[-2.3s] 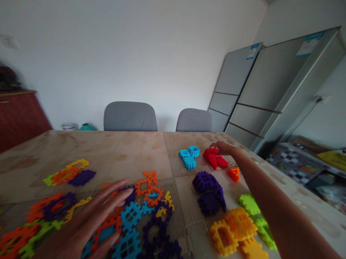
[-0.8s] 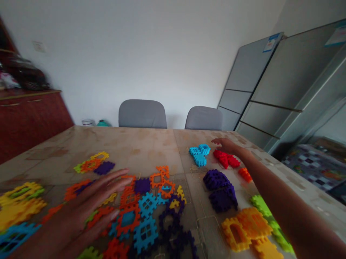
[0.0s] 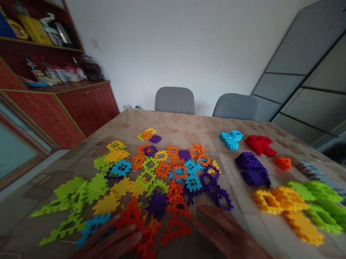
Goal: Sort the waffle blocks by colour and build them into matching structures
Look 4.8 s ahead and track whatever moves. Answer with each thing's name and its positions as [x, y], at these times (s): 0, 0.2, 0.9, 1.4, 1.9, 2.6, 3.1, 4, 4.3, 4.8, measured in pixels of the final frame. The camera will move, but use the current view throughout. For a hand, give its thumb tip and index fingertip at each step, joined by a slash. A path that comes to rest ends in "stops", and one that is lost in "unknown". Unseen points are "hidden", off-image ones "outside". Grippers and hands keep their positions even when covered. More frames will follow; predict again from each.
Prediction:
blue window waffle block: [121, 169] [121, 169] [121, 169] [121, 169] [121, 169] [120, 168] [162, 222] [201, 251] [200, 248] [202, 244]
blue window waffle block: [193, 183] [193, 183] [193, 183] [193, 183] [193, 183] [178, 186] [214, 224] [219, 229] stops
blue window waffle block: [190, 167] [190, 167] [190, 167] [190, 167] [190, 167] [190, 167] [190, 167] [187, 165] [187, 167] [200, 172]
solid purple waffle block: [157, 204] [157, 204] [155, 207] [153, 209] [160, 222] [170, 243] stops
right hand: [211, 255]/[192, 223] [190, 251]/[175, 226] [210, 197]/[205, 178] [204, 206]/[197, 184] [204, 199]/[198, 186] [178, 196]/[172, 172] [215, 239]/[207, 201] [187, 173]/[188, 160] [194, 173]/[186, 165] [205, 181]/[200, 166]

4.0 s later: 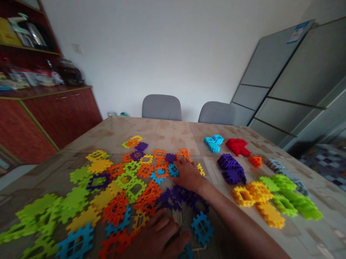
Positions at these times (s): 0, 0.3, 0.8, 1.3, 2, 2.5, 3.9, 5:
blue window waffle block: [185, 252] [184, 249] [186, 245] [184, 250] [183, 249] [181, 250] [180, 249] [195, 241]
blue window waffle block: [202, 229] [202, 229] [202, 229] [202, 229] [203, 236] [204, 248] [210, 242] hidden
blue window waffle block: [174, 170] [173, 172] [185, 176] [205, 226] [204, 232] [206, 244] [212, 238] [204, 242]
orange open-frame waffle block: [161, 171] [161, 171] [161, 171] [161, 171] [161, 171] [161, 171] [144, 167] [158, 201]
left hand: [180, 242]/[188, 235] [178, 243]/[187, 239] [180, 239]/[186, 239] [170, 254]/[186, 239] [168, 255]/[183, 240] [162, 254]/[185, 233] [145, 173]/[148, 158] [155, 210]/[170, 181]
right hand: [173, 178]/[174, 165] [180, 178]/[173, 170] [189, 184]/[185, 170] [211, 244]/[212, 226] [213, 247]/[190, 214] outside/[187, 218] outside/[200, 207] outside/[185, 217]

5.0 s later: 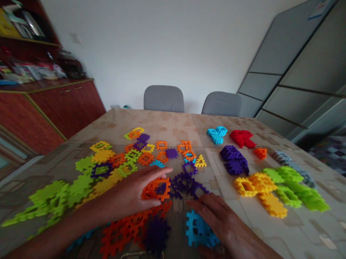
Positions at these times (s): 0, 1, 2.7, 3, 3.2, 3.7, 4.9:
blue window waffle block: [81, 239] hidden [73, 241] [95, 235] [150, 238] [216, 223] [209, 229]
orange open-frame waffle block: [157, 189] [159, 193] [173, 214] stops
left hand: [156, 198]/[170, 171] [161, 204]/[170, 177] [70, 244]/[88, 217] [92, 242]/[105, 210] outside/[158, 214] [226, 248]/[218, 203] [163, 233]/[183, 226]
right hand: [204, 245]/[184, 205] [217, 248]/[201, 206] [213, 247]/[197, 209] [217, 253]/[198, 207] [219, 231]/[205, 202] [227, 194]/[219, 186] [226, 245]/[199, 212]

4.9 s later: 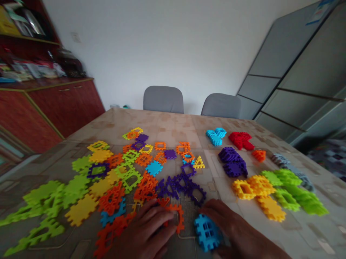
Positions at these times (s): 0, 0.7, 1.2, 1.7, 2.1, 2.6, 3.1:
blue window waffle block: [207, 232] [187, 232] [188, 232] [188, 232] [188, 232] hidden hidden
blue window waffle block: [114, 212] [114, 212] [110, 211] [114, 208] [161, 230] [188, 230] [191, 234]
left hand: [160, 236]/[180, 229] [117, 192]/[126, 181] [97, 210]/[122, 200] [99, 204]/[128, 194] [145, 222]/[177, 211] [172, 252]/[193, 206] [188, 242]/[199, 210]
right hand: [224, 248]/[197, 214] [195, 249]/[181, 206] [200, 222]/[187, 206] [199, 230]/[187, 208] [210, 210]/[200, 195] [214, 210]/[204, 195] [211, 207]/[201, 196]

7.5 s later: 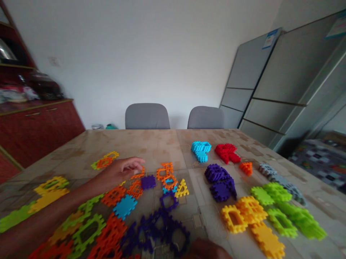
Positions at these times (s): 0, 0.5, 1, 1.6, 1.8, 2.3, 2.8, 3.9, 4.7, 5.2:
solid blue waffle block: [125, 206] [126, 205] [131, 206] [131, 206] [129, 206] [105, 208] [117, 191] [124, 197] [130, 209] [132, 207]
blue open-frame waffle block: [170, 186] [170, 186] [170, 186] [170, 186] [170, 186] [157, 202] [150, 204] [174, 216] [178, 213] [178, 210]
orange open-frame waffle block: [169, 181] [169, 181] [169, 181] [158, 194] [148, 193] [147, 187] stops
left hand: [140, 170]/[144, 164] [124, 214]/[132, 195] [126, 213]/[141, 186] [125, 213]/[142, 191] [125, 212]/[141, 191] [103, 212]/[120, 189] [116, 196]/[124, 172] [123, 201]/[132, 185] [124, 219]/[138, 193] [123, 217]/[141, 193]

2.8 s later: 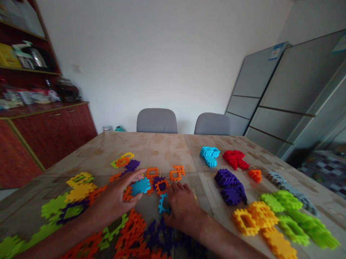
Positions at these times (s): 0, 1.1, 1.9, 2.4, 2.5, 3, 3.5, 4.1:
solid blue waffle block: [141, 187] [146, 193] [148, 206] [149, 204] [149, 205] [150, 205] [154, 200] [169, 190]
blue open-frame waffle block: [164, 204] [187, 216] [190, 213] [190, 211] [192, 203] [220, 147] [215, 150] [213, 150]
left hand: [139, 191]/[144, 171] [144, 197]/[150, 183] [142, 215]/[154, 192] [141, 213]/[156, 191] [141, 214]/[156, 192] [142, 213]/[160, 192] [148, 208]/[162, 187] [162, 198]/[174, 178]
right hand: [165, 214]/[166, 196] [182, 206]/[193, 208] [190, 219]/[185, 196] [197, 220]/[186, 204] [200, 212]/[188, 196] [215, 148]/[215, 145] [214, 149]/[213, 147] [211, 148]/[211, 145]

